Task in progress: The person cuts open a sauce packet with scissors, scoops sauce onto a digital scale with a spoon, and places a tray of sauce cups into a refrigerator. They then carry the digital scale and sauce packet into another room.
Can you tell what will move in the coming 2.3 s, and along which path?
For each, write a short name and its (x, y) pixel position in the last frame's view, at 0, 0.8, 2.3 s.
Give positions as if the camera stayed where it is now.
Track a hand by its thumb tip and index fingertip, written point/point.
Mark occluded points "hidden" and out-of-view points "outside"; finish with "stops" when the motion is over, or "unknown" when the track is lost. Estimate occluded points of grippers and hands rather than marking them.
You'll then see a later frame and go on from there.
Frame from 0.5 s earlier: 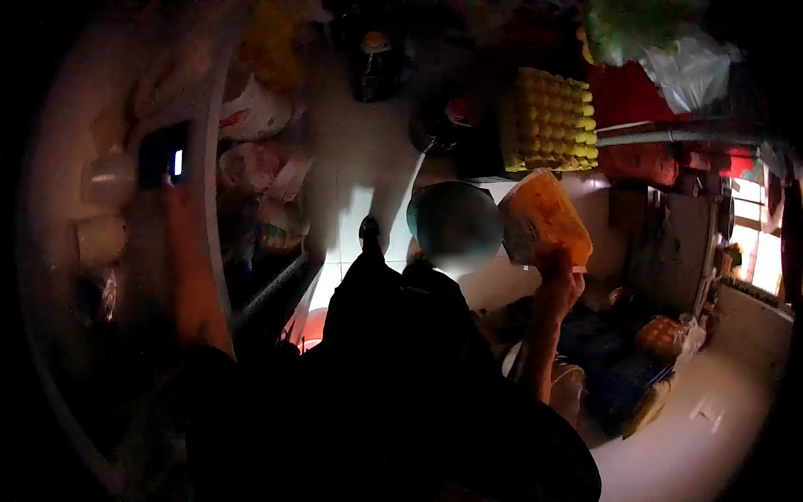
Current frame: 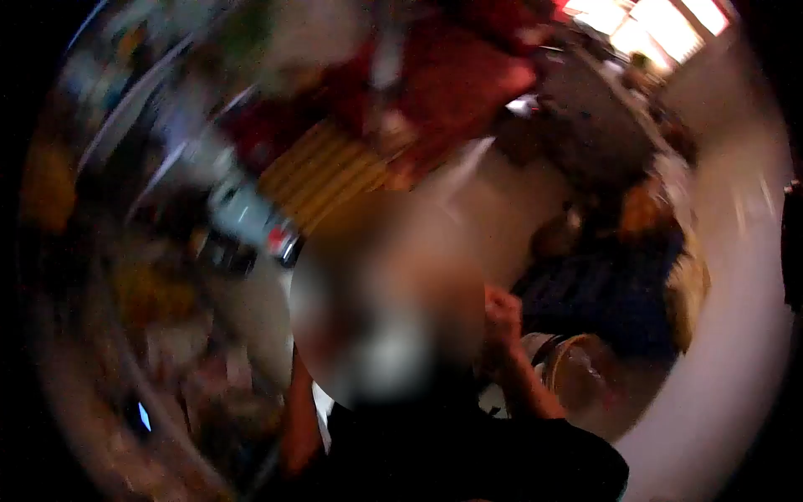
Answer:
orange sauce packet: (450, 245) (606, 167) (653, 55)
left hand: (332, 332)/(331, 327) (586, 153)/(585, 154) (646, 45)/(645, 46)
right hand: (476, 296)/(469, 292) (623, 174)/(615, 173) (662, 61)/(658, 62)

